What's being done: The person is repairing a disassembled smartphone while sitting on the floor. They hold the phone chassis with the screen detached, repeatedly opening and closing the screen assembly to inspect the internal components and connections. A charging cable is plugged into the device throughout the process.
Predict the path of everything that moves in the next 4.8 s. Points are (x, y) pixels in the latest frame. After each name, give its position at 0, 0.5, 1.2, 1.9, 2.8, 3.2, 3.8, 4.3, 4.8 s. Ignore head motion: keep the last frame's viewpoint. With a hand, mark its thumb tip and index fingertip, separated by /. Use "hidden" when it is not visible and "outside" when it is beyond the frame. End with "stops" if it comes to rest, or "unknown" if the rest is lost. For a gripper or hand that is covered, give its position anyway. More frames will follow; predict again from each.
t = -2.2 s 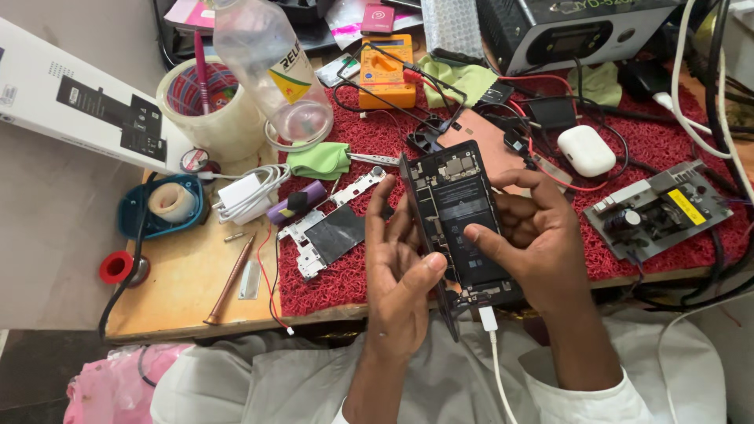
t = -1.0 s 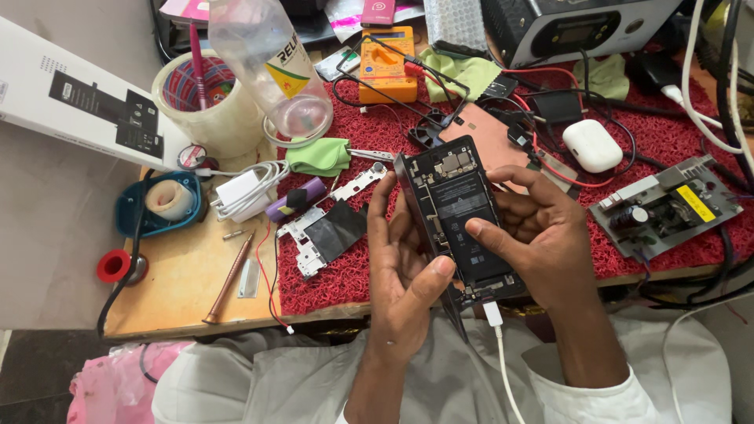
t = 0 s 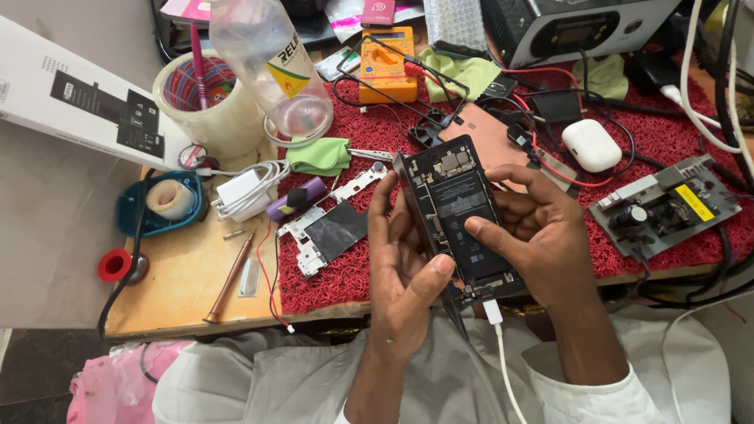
opened black smartphone with hinged screen: (459, 223) (518, 198) (516, 150) (627, 57) (695, 52) (687, 131) (687, 178) (659, 185) (638, 188)
left hand: (444, 254)/(391, 167) (517, 234)/(450, 150) (510, 176)/(449, 107) (678, 53)/outside outside outside/(568, 44) outside/(546, 84) outside/(522, 93) (724, 219)/(502, 98)
right hand: (471, 220)/(485, 172) (524, 203)/(537, 156) (521, 155)/(534, 112) (645, 66)/(649, 9) (676, 69)/(704, 1) (661, 142)/(682, 60) (654, 186)/(675, 105) (633, 190)/(656, 109) (616, 192)/(641, 113)

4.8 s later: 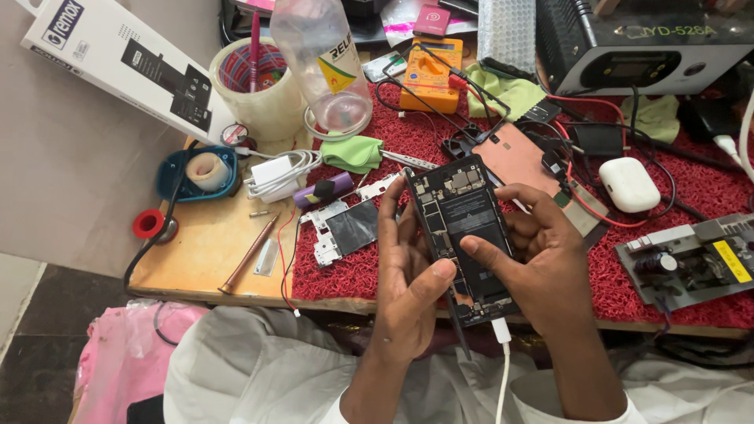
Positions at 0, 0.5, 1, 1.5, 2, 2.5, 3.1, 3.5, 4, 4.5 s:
opened black smartphone with hinged screen: (464, 241) (463, 244) (457, 243) (451, 243) (446, 241) (446, 239) (449, 250) (448, 254) stops
left hand: (450, 263)/(400, 176) (450, 267)/(397, 179) (442, 267)/(392, 179) (434, 267)/(388, 179) (429, 264)/(384, 177) (427, 263)/(382, 176) (427, 276)/(386, 184) (426, 281)/(388, 187) (424, 285)/(389, 190) (423, 288)/(383, 191)

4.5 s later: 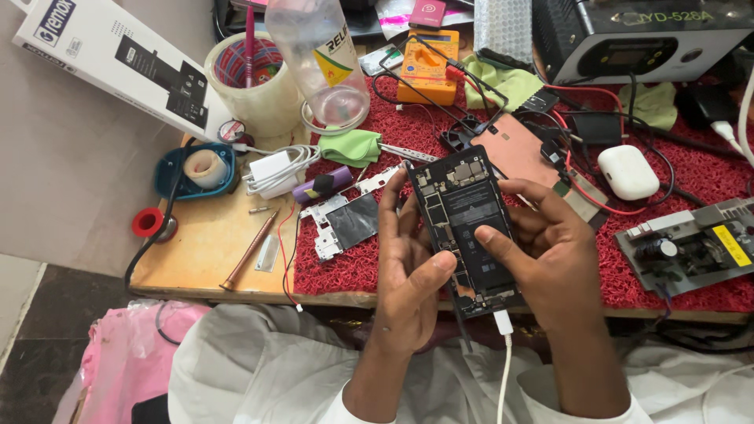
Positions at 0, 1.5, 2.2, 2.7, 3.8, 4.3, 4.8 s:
left hand: (451, 257)/(402, 169) (435, 255)/(395, 176) (433, 256)/(390, 175) stops
right hand: (479, 232)/(497, 185) (458, 244)/(499, 193) (456, 243)/(492, 191) stops

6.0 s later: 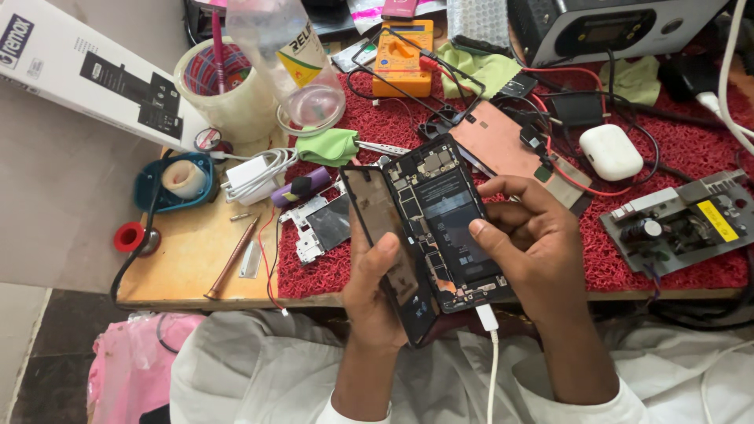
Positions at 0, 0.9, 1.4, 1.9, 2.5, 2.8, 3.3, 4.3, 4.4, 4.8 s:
left hand: (388, 244)/(381, 174) (402, 245)/(387, 172) (406, 248)/(378, 172) (413, 250)/(393, 170) stops
right hand: (474, 226)/(480, 191) (475, 220)/(495, 208) (469, 220)/(488, 202) (462, 221)/(489, 179) stops

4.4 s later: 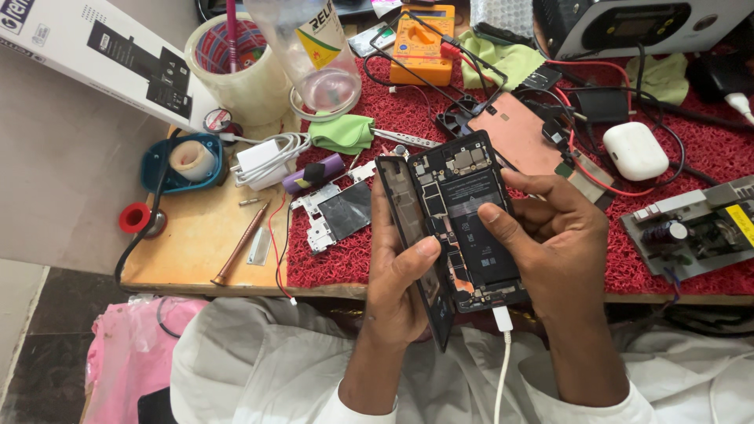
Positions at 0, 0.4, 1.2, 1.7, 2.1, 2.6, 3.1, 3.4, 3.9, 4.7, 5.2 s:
left hand: (428, 248)/(395, 159) (428, 246)/(397, 158) (427, 247)/(395, 158) (428, 245)/(402, 159) (429, 245)/(399, 158) (428, 246)/(397, 159) (426, 249)/(394, 160) (408, 243)/(394, 164) (377, 228)/(393, 166) stops

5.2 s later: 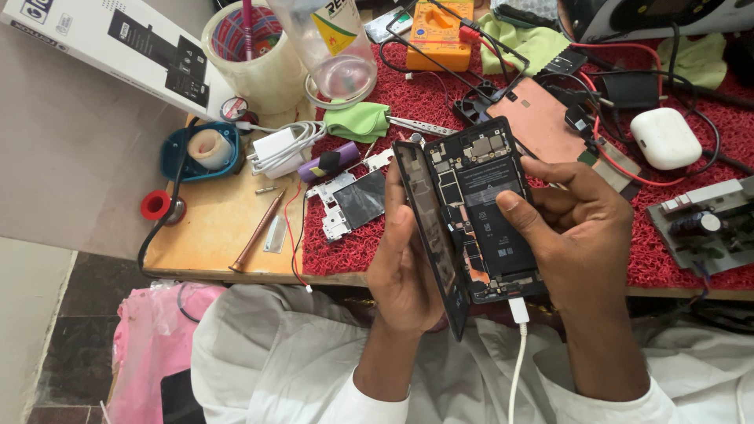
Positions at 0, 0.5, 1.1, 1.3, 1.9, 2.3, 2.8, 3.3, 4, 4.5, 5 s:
left hand: (397, 212)/(407, 151) (402, 216)/(409, 152) (408, 218)/(408, 151) (408, 218)/(408, 150) (409, 217)/(409, 149) (409, 216)/(409, 148) (411, 216)/(410, 146) (411, 211)/(412, 145) (416, 212)/(408, 145) (416, 221)/(414, 150) (425, 223)/(422, 150)

